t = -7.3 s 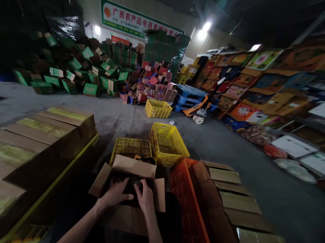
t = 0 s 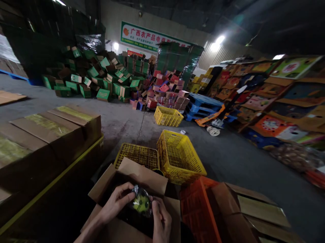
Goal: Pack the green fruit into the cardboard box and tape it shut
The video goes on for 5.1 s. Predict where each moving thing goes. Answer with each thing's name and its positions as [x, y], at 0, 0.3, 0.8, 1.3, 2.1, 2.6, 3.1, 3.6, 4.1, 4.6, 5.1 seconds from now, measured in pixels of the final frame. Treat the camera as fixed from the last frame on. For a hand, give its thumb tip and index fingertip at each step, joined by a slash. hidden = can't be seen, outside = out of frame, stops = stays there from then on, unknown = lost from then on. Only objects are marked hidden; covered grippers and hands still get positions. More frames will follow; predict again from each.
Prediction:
plastic-wrapped green fruit: [142, 202] [140, 203] [142, 202] [139, 197] [135, 191] [127, 183] hidden hidden hidden hidden hidden
plastic-wrapped green fruit: hidden hidden hidden hidden hidden hidden hidden [148, 199] [139, 199] stops
left hand: [136, 192]/[135, 196] [134, 192]/[137, 179] [137, 210]/[142, 191] [134, 190]/[137, 187] [137, 201]/[139, 186] [129, 188]/[130, 176] [131, 187]/[135, 185] [141, 204]/[144, 187] [137, 196]/[141, 188] [137, 198]/[140, 186] [134, 186]/[139, 184]
right hand: [155, 200]/[150, 197] [154, 199]/[150, 194] [158, 198]/[155, 191] [149, 202]/[146, 196] [149, 198]/[148, 189] [143, 220]/[138, 206] [147, 219]/[140, 209] [150, 200]/[151, 191] [149, 199]/[151, 186] [150, 198]/[151, 188] [153, 198]/[150, 195]

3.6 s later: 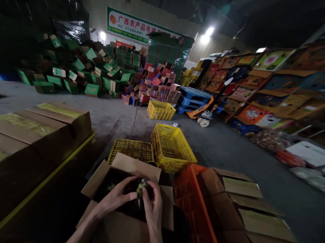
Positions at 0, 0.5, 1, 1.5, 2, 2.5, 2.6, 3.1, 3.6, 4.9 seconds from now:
plastic-wrapped green fruit: [143, 188] [135, 190] [136, 187] [136, 188] [134, 187] [133, 186] [134, 187] hidden hidden hidden
left hand: [136, 194]/[139, 178] [132, 187]/[136, 179] [133, 189]/[134, 178] [128, 178]/[133, 176] [128, 182]/[129, 167] [130, 186]/[127, 165] [129, 184]/[128, 166] [127, 181]/[130, 171] [128, 182]/[132, 171] [131, 190]/[137, 176]
right hand: [145, 189]/[145, 182] [144, 188]/[146, 177] [145, 188]/[146, 179] [148, 187]/[145, 185] [146, 192]/[143, 194] [143, 189]/[144, 179] [144, 189]/[144, 183] [134, 203]/[128, 199] [137, 206]/[130, 199] [150, 182]/[140, 185]

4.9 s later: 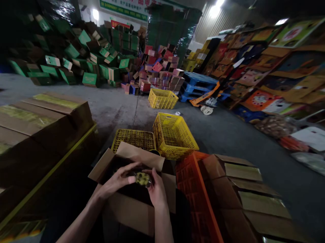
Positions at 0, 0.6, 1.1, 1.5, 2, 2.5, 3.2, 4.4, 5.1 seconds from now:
plastic-wrapped green fruit: [143, 178] [141, 173] [137, 170] [140, 170] [138, 172] [137, 176] [137, 175] hidden hidden
left hand: [136, 177]/[141, 164] [136, 170]/[136, 171] [129, 163]/[128, 168] [134, 169]/[136, 162] [131, 164]/[134, 164] [133, 166]/[133, 173] [133, 165]/[132, 171] [121, 156]/[126, 155] [133, 165]/[137, 159]
right hand: [154, 169]/[144, 172] [152, 172]/[150, 169] [142, 178]/[147, 164] [145, 173]/[145, 165] [148, 174]/[144, 169] [149, 174]/[146, 171] [150, 175]/[151, 164] [126, 187]/[123, 180] [146, 174]/[147, 174]

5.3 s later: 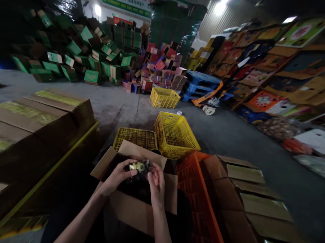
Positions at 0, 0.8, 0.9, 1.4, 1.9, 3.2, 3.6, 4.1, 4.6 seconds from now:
plastic-wrapped green fruit: [139, 168] [140, 177] [141, 176] [140, 173] [144, 171] hidden hidden hidden hidden
plastic-wrapped green fruit: hidden hidden hidden hidden hidden hidden [136, 168] [139, 168] [142, 170]
left hand: [138, 172]/[140, 163] [139, 171]/[140, 173] [139, 172]/[142, 168] [136, 168]/[138, 164] [138, 173]/[142, 163] [121, 152]/[125, 152] [127, 156]/[132, 155] [138, 174]/[138, 163] [138, 172]/[140, 166]
right hand: [149, 172]/[151, 165] [142, 177]/[144, 167] [145, 175]/[145, 170] [147, 174]/[148, 167] [150, 173]/[147, 167] [125, 176]/[120, 175] [136, 173]/[139, 160] [148, 169]/[147, 164] [149, 168]/[149, 164]

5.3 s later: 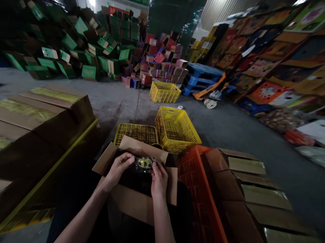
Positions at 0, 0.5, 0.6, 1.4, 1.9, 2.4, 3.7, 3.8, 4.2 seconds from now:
left hand: [134, 158]/[135, 159] [138, 170]/[139, 158] [136, 170]/[140, 160] [114, 148]/[120, 145] [125, 152]/[130, 149] [139, 169]/[140, 156] [135, 162]/[136, 153] [135, 163]/[134, 152] [136, 169]/[136, 153]
right hand: [154, 162]/[153, 160] [156, 165]/[150, 164] [155, 163]/[150, 163] [122, 168]/[120, 156] [138, 169]/[143, 160] [152, 162]/[151, 157] [143, 171]/[148, 158] [140, 172]/[150, 156] [145, 167]/[149, 159]

